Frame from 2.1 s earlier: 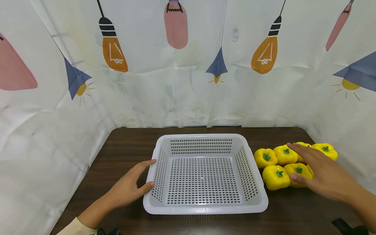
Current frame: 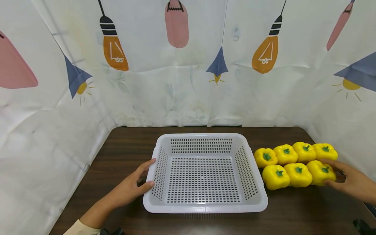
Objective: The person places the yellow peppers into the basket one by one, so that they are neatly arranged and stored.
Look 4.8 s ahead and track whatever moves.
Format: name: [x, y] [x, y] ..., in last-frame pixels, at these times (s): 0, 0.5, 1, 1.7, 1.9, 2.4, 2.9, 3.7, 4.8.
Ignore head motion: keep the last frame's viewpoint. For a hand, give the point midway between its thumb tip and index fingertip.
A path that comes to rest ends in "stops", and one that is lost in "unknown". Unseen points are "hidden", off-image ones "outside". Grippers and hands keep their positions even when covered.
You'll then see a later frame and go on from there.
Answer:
yellow bell pepper: [321, 173] [323, 174] [329, 167] [322, 153] [315, 151] [298, 148] [287, 146] [266, 141] [244, 138]
right hand: [318, 172] [323, 172] [333, 166] [326, 151] [318, 148] [300, 146] [288, 144] [266, 140] [243, 137]

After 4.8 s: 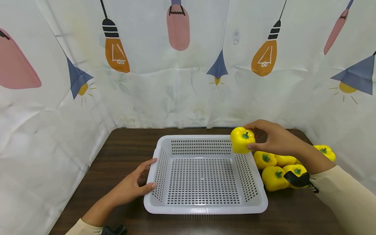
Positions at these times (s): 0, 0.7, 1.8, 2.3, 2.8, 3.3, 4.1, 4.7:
yellow bell pepper: [243, 140] [230, 141] [210, 142] [203, 144] [197, 146] [192, 148] [184, 152] [179, 154]
right hand: [242, 139] [228, 139] [207, 140] [199, 142] [193, 144] [187, 147] [179, 150] [173, 152]

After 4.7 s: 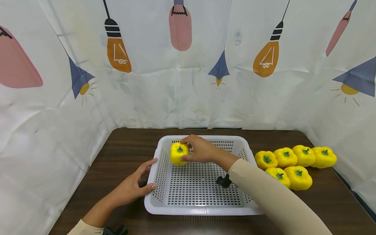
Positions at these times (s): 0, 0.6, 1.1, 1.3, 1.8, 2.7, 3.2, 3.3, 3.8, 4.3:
right hand: [174, 153] [171, 153] [170, 154] [170, 154] [175, 149] [204, 142] [229, 141] [234, 142] [248, 144] [262, 149]

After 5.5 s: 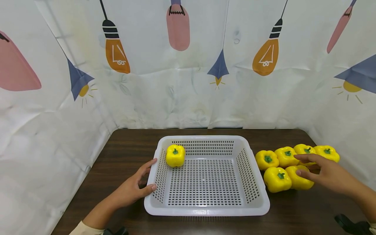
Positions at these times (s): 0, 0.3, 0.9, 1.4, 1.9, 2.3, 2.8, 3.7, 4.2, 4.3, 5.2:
yellow bell pepper: [300, 178] [300, 178] [300, 178] [301, 176] [305, 169] [305, 164] [298, 158] [277, 155] [266, 152] [263, 152] [244, 152]
right hand: [293, 165] [296, 170] [298, 176] [300, 175] [305, 167] [306, 161] [299, 155] [278, 153] [266, 151] [262, 151] [243, 150]

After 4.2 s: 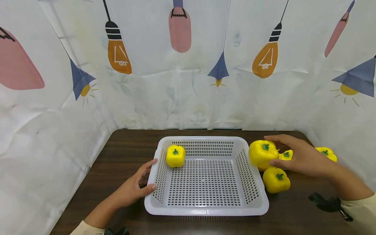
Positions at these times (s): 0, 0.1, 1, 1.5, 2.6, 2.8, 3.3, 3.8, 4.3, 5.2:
yellow bell pepper: [264, 154] [260, 154] [243, 153] [235, 153] [213, 153] [210, 154] [203, 157] [196, 161] [190, 165] [181, 169]
right hand: [265, 152] [261, 152] [242, 151] [233, 151] [210, 152] [207, 152] [199, 156] [192, 160] [185, 164] [175, 169]

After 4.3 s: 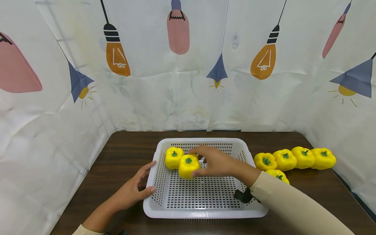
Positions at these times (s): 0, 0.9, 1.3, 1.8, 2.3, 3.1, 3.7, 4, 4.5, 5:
yellow bell pepper: [189, 167] [180, 171] [178, 172] [175, 174] [174, 175] stops
right hand: [184, 166] [174, 171] [172, 171] [169, 173] [167, 175] [167, 176] [179, 168] [191, 163] [214, 159] [236, 160]

